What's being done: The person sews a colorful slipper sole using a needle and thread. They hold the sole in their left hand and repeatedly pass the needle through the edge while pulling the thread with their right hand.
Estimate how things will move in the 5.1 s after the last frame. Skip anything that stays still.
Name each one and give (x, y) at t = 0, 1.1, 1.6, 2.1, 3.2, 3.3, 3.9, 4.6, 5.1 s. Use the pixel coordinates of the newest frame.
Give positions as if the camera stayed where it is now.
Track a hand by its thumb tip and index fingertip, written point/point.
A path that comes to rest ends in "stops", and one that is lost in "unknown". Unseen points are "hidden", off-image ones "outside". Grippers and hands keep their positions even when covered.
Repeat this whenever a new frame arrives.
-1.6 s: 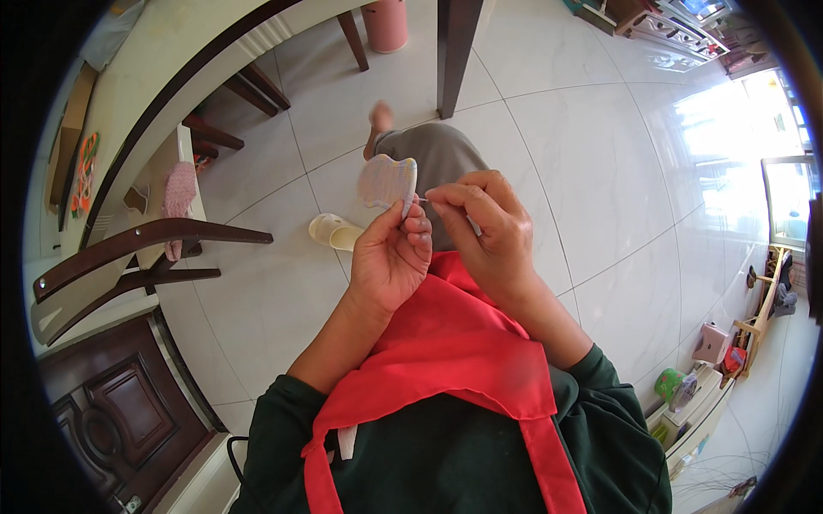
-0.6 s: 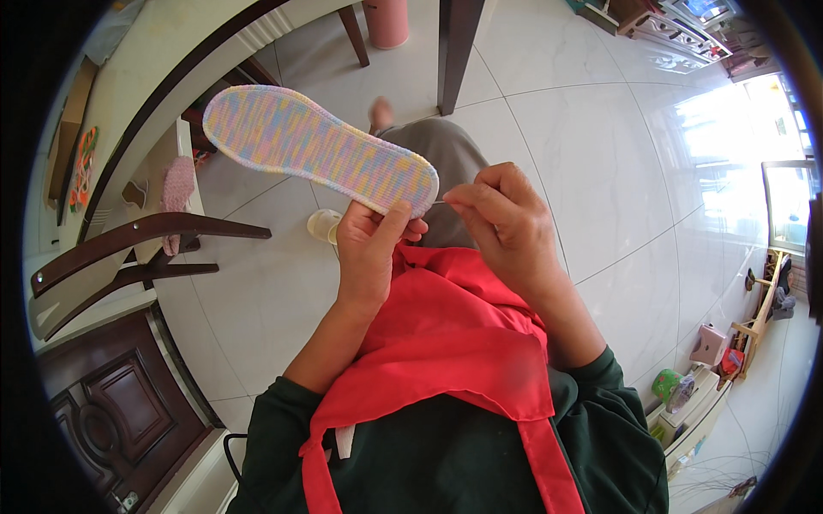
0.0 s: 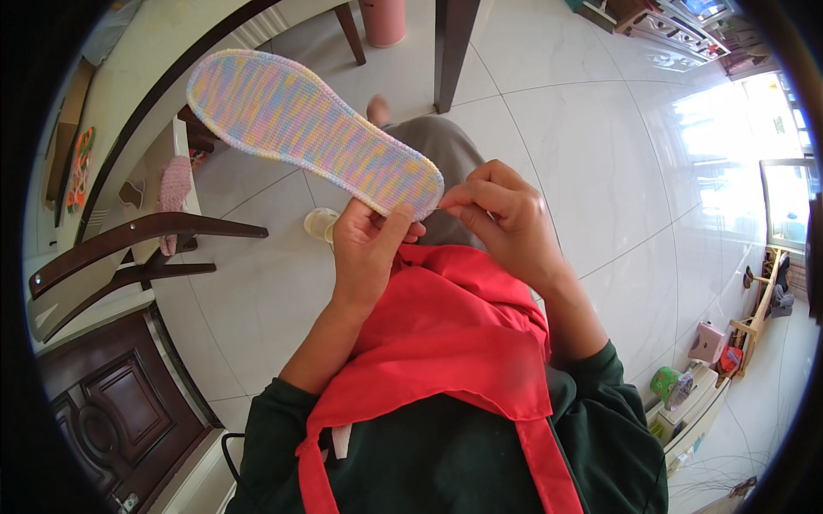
multicolored slipper sole: (316, 131) (348, 147) (362, 151) (338, 149) (326, 149) (324, 150) (309, 135) (313, 131) (310, 122)
sewing needle with thread: (437, 208) (439, 213) (441, 215) (434, 208) (455, 191) (456, 191) (449, 197) (441, 207) (437, 212)
right hand: (460, 209)/(453, 204) (454, 212)/(449, 210) (456, 214)/(450, 213) (460, 213)/(454, 206) (463, 192)/(460, 198) (463, 192)/(461, 197) (475, 200)/(469, 195) (465, 215)/(459, 207) (455, 228)/(454, 217)

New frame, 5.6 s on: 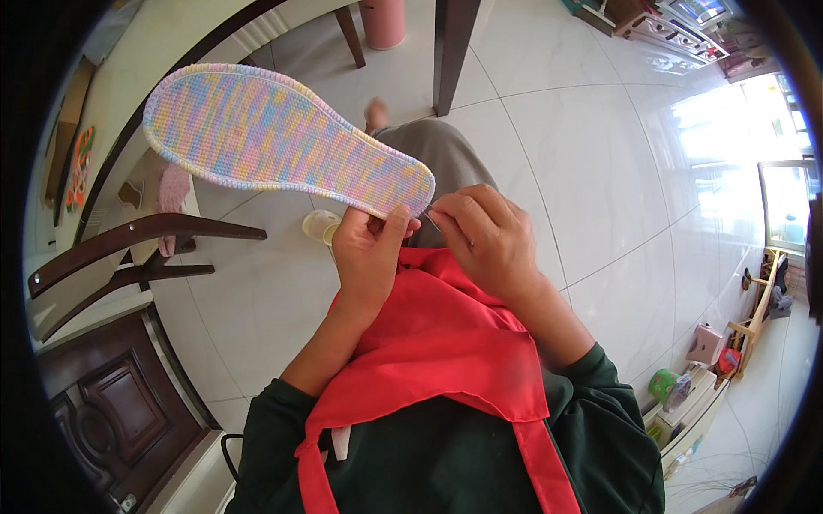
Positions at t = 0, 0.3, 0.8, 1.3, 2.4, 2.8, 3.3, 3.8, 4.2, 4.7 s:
multicolored slipper sole: (285, 139) (271, 154) (289, 307) (273, 246) (316, 134) (362, 126) (356, 133) (359, 129) (363, 122) (366, 124)
sewing needle with thread: (427, 211) (440, 204) (435, 221) (479, 195) (620, 215) (600, 232) (447, 221) (485, 204) (443, 220) (437, 224)
left hand: (402, 206)/(401, 193) (401, 203)/(402, 192) (414, 238)/(414, 230) (420, 246)/(420, 241) (375, 198)/(387, 173) (404, 202)/(412, 176) (397, 205)/(404, 180) (401, 206)/(408, 185) (406, 208)/(411, 192) (409, 210)/(414, 195)
right hand: (446, 220)/(447, 211) (444, 206)/(449, 197) (449, 221)/(452, 222) (503, 169)/(489, 177) (631, 215)/(637, 224) (614, 224)/(607, 221) (456, 214)/(470, 241) (483, 211)/(488, 199) (459, 229)/(459, 222) (455, 235)/(450, 226)

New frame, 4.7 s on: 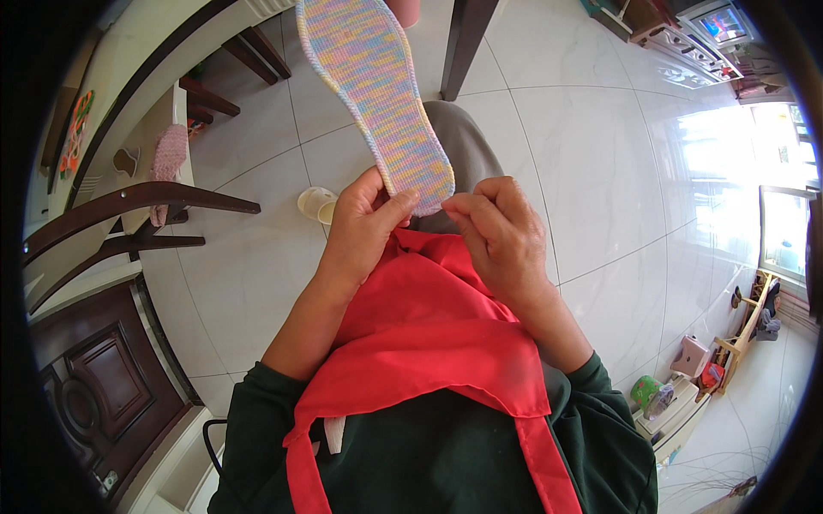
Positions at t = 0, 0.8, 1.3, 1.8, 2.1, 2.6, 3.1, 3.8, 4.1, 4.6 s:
multicolored slipper sole: (377, 98) (369, 92) (368, 91) (365, 89) (291, 88) (312, 293) (305, 244) (275, 143) (317, 84) (315, 90)
sewing needle with thread: (442, 207) (444, 201) (437, 202) (428, 205) (432, 180) (423, 197) (425, 214) (505, 163) (601, 195) (618, 266)
left hand: (413, 191)/(419, 176) (411, 186)/(417, 173) (410, 185)/(415, 172) (409, 184)/(412, 172) (394, 174)/(396, 163) (405, 226)/(403, 202) (399, 226)/(398, 222) (382, 186)/(388, 180) (369, 146)/(386, 130) (381, 150)/(392, 133)
right hand: (459, 220)/(456, 210) (450, 213)/(453, 203) (452, 203)/(451, 198) (441, 207)/(438, 199) (478, 171)/(489, 146) (439, 193)/(434, 191) (429, 208)/(427, 208) (520, 154)/(515, 158) (610, 190)/(618, 201) (629, 271)/(632, 274)

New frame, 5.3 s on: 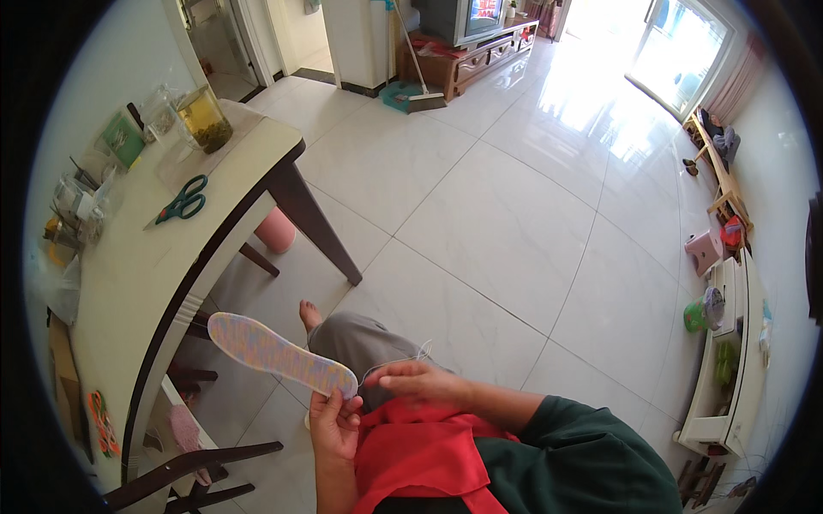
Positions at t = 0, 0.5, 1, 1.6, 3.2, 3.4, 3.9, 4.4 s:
multicolored slipper sole: (280, 355) (278, 368) (285, 370) (274, 366) (261, 363) (258, 363) (258, 362) (250, 358)
sewing needle with thread: (373, 374) (373, 375) (383, 364) (393, 374) (365, 388) (360, 391) (356, 391) (351, 392)
right hand: (388, 373)/(380, 383) (374, 376)/(393, 397) (386, 353)/(381, 370) (396, 360)/(417, 373) (381, 386)/(377, 382) (377, 389)/(369, 386) (372, 388)/(364, 387) (367, 389)/(359, 390)

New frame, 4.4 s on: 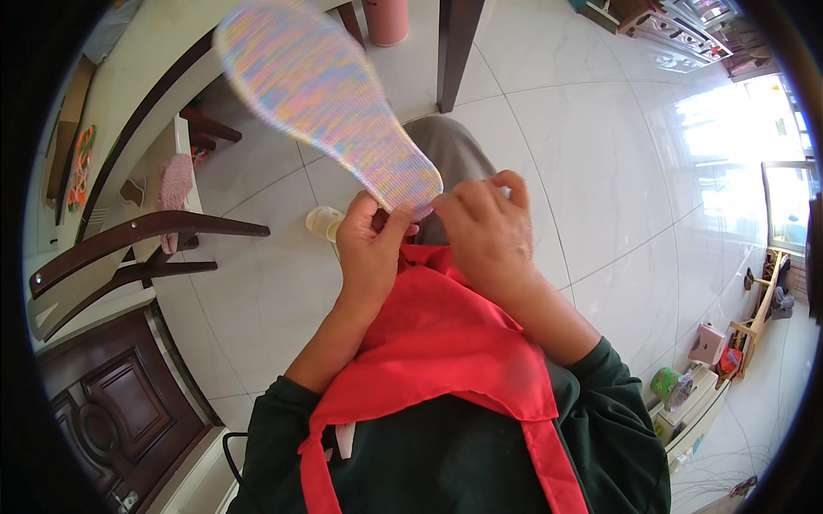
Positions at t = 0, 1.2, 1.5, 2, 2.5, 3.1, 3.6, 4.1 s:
multicolored slipper sole: (327, 100) (288, 295) (324, 116) (361, 108) (347, 120) (354, 113) stops
sewing needle with thread: (432, 206) (480, 199) (627, 188) (540, 222) (452, 212) (440, 217) stops
left hand: (408, 201)/(406, 189) (432, 269)/(435, 254) (388, 195)/(401, 175) (406, 193)/(416, 179) (398, 202)/(406, 188) (405, 207)/(407, 185) stops
right hand: (452, 214)/(445, 209) (489, 187)/(484, 187) (638, 178)/(645, 187) (563, 190)/(551, 178) (462, 209)/(464, 223) (462, 220)/(460, 214) stops

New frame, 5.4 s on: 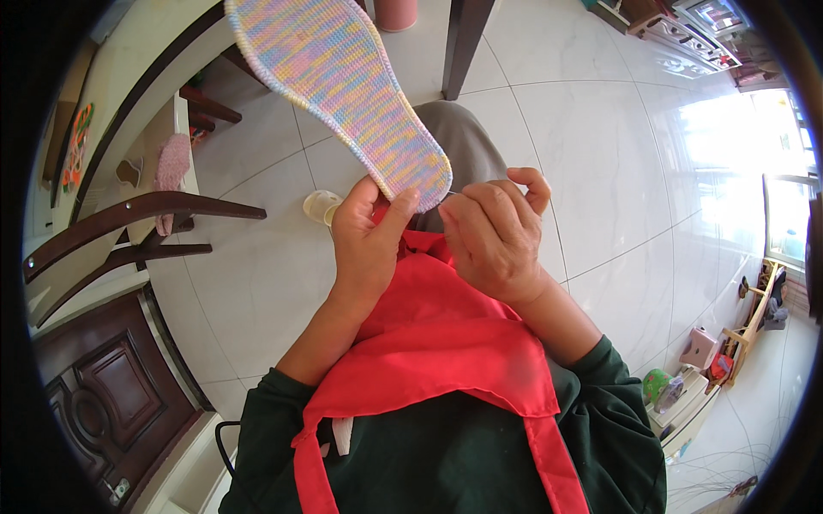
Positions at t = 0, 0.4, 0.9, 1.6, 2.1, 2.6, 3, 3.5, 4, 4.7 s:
multicolored slipper sole: (342, 87) (271, 219) (344, 342) (265, 278) (326, 118) (345, 117) (336, 114) (359, 116) stops
sewing needle with thread: (438, 208) (436, 194) (441, 223) (527, 145) (642, 213) (645, 255) (648, 248) (452, 217) (443, 219) (442, 217)
left hand: (410, 190)/(415, 173) (391, 199)/(392, 184) (433, 251)/(425, 237) (439, 267)/(434, 260) (375, 190)/(386, 173) (391, 194)/(401, 181) (383, 192)/(390, 181) (401, 204)/(405, 187) stops
right hand: (453, 207)/(453, 206) (488, 192)/(498, 174) (458, 222)/(459, 223) (538, 143)/(534, 141) (652, 217)/(656, 225) (658, 264)/(660, 265) (665, 247)/(663, 247) (475, 217)/(475, 208) (460, 221)/(459, 212) (460, 220)/(459, 216)

